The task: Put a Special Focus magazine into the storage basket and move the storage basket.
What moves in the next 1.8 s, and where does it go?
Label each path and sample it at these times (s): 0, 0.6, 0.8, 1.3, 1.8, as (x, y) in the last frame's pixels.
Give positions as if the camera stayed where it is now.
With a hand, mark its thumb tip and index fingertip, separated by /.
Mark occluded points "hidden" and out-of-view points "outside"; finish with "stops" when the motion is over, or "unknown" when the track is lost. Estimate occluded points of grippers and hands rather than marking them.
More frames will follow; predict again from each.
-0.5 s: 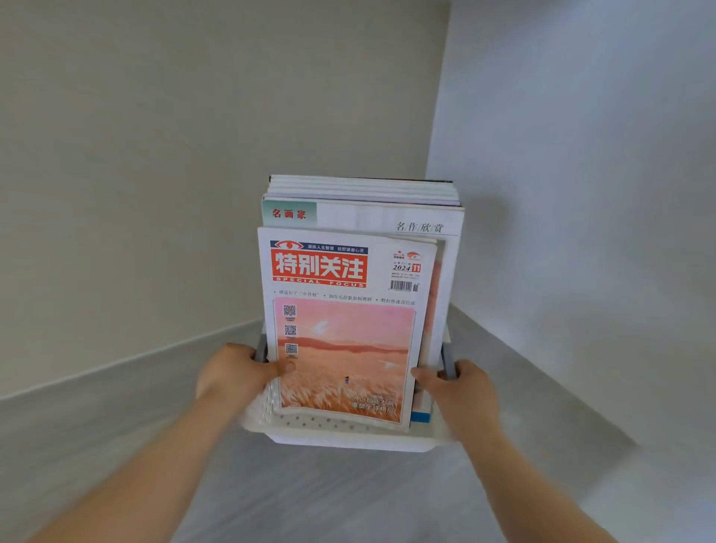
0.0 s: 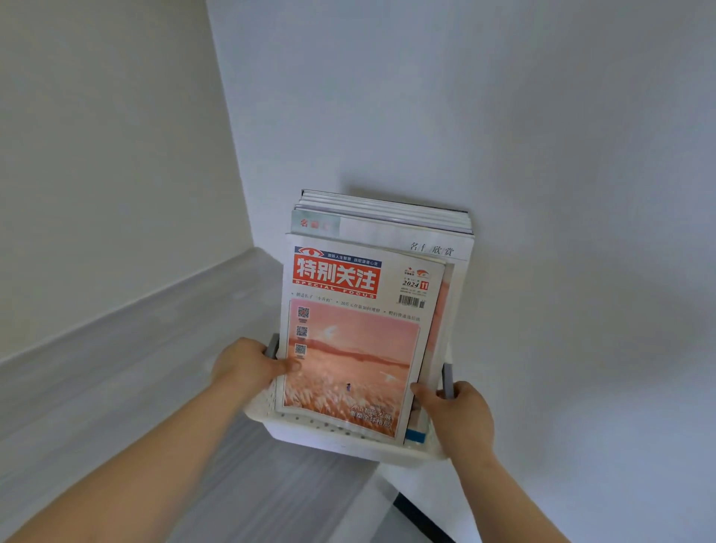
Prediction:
white storage basket filled with magazines: (360, 353) (375, 335) (378, 331) stops
left hand: (298, 361)/(271, 374) (325, 326)/(307, 326) (329, 319)/(315, 316) (329, 320)/(316, 317) (335, 316)/(326, 302)
right hand: (414, 380)/(435, 398) (410, 354)/(427, 374) (411, 347)/(437, 352) (405, 359)/(429, 344) (406, 345)/(440, 335)

